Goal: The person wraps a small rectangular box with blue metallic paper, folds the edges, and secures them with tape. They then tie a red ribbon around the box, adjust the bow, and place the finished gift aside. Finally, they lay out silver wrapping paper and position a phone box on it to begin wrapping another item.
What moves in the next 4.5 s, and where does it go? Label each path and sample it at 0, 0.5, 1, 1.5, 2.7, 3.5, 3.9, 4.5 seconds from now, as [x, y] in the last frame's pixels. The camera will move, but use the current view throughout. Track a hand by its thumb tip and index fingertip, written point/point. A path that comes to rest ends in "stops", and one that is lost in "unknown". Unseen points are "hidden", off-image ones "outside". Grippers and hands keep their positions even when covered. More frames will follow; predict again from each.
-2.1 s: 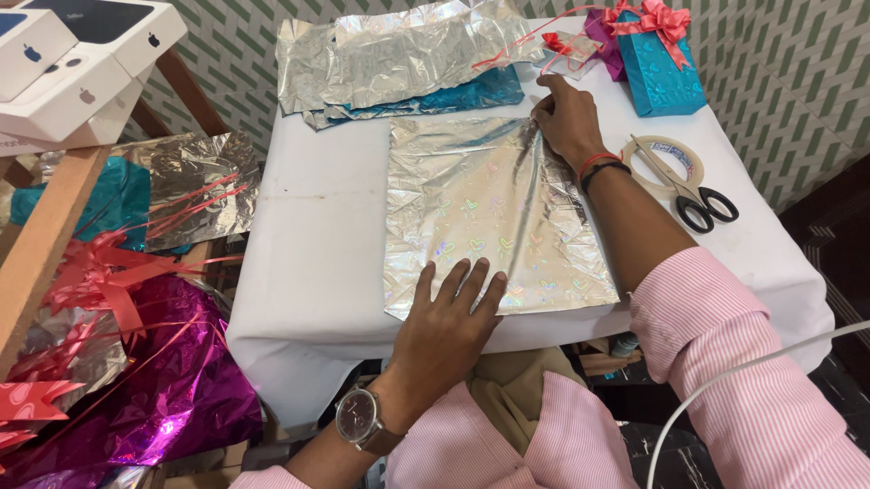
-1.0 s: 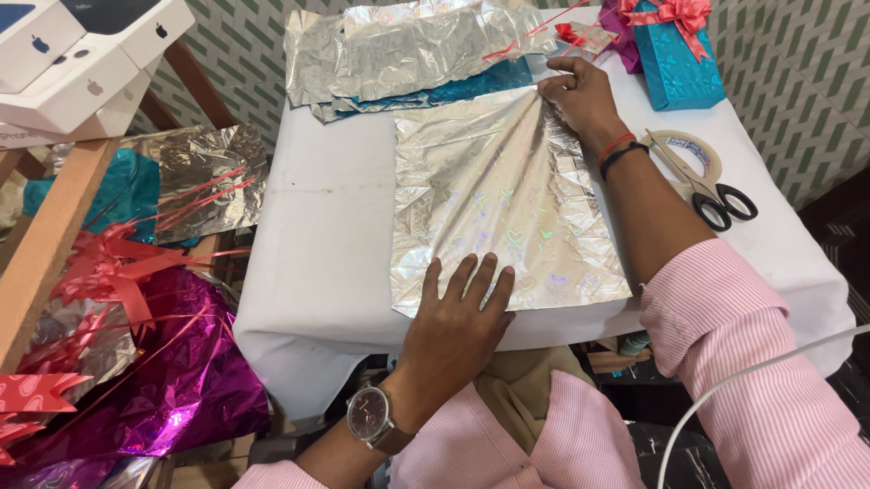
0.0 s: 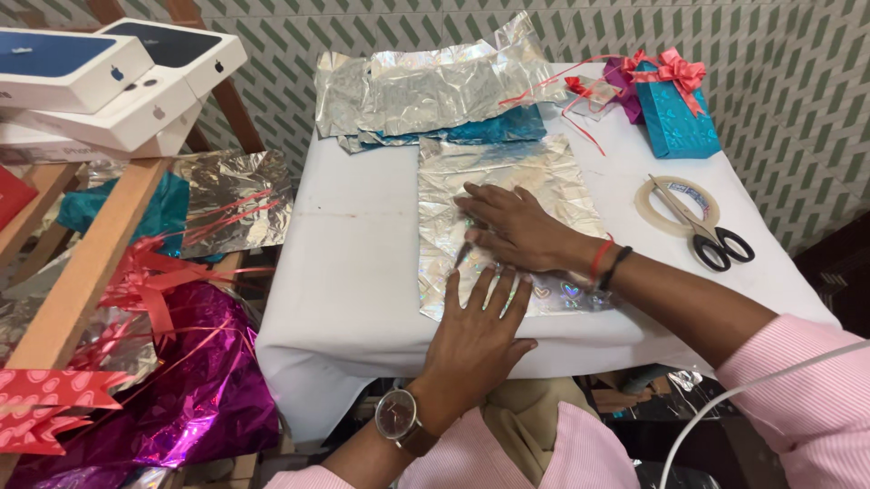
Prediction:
left hand: [533, 347]/[527, 280] [511, 340]/[495, 263] [513, 342]/[498, 263] [513, 340]/[495, 276] [511, 338]/[496, 265] stops
right hand: [472, 240]/[460, 202] [460, 209]/[455, 175] [420, 184]/[422, 154] [468, 251]/[460, 208] [583, 318]/[603, 257] [533, 234]/[544, 194] [505, 225]/[508, 190] [527, 310]/[520, 247]

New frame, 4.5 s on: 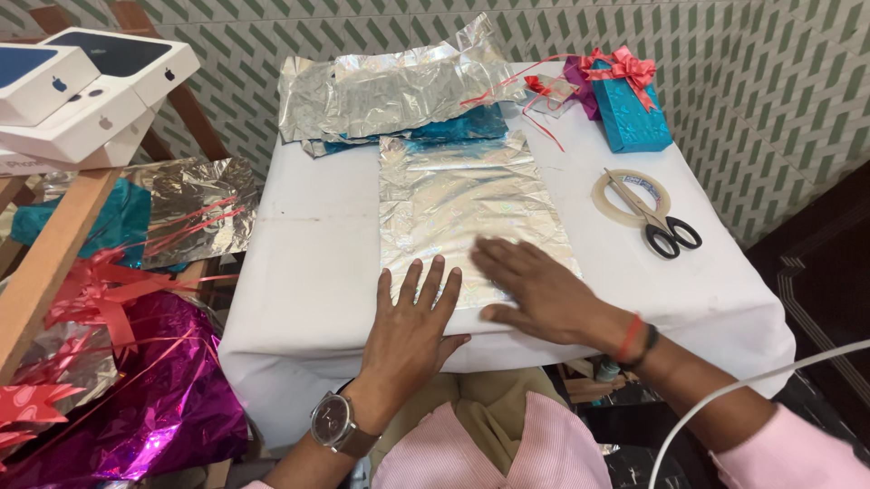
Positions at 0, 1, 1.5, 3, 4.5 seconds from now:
blue iPhone box: [35, 79] [35, 79] [35, 79] [35, 79] [466, 182]
left hand: [468, 337]/[455, 269] [467, 340]/[456, 270] [468, 339]/[455, 269] [194, 240]/[208, 225] [388, 185]/[388, 172]
right hand: [486, 312]/[478, 250] [546, 309]/[565, 245] [548, 307]/[555, 248] [8, 116]/[36, 17] [535, 210]/[530, 164]

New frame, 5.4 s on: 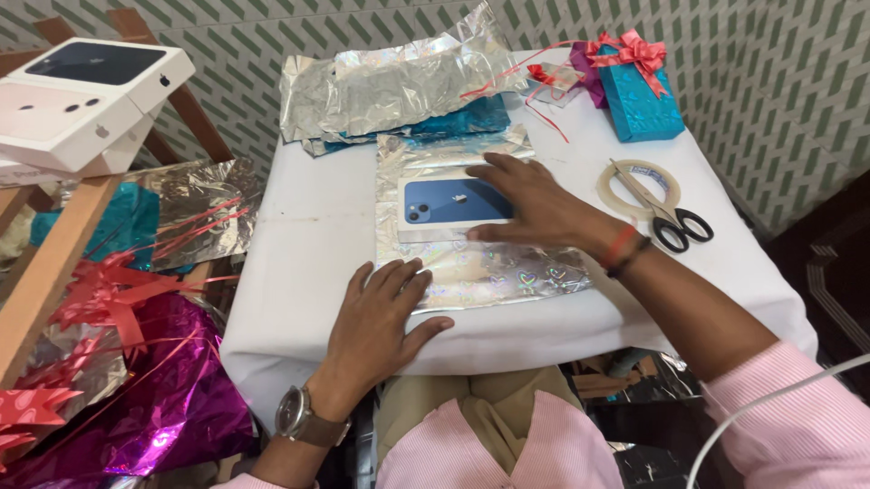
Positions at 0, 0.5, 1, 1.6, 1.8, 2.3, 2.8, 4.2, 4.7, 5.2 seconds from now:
left hand: [449, 324]/[424, 276] [453, 326]/[424, 274] [456, 340]/[449, 286] stops
right hand: [472, 240]/[472, 171] [471, 244]/[461, 174] [474, 190]/[466, 155] [457, 255]/[448, 189] [453, 255]/[445, 191] [463, 253]/[455, 189] [461, 254]/[455, 189] [457, 255]/[446, 192] [457, 257]/[448, 192] [472, 199]/[463, 174]

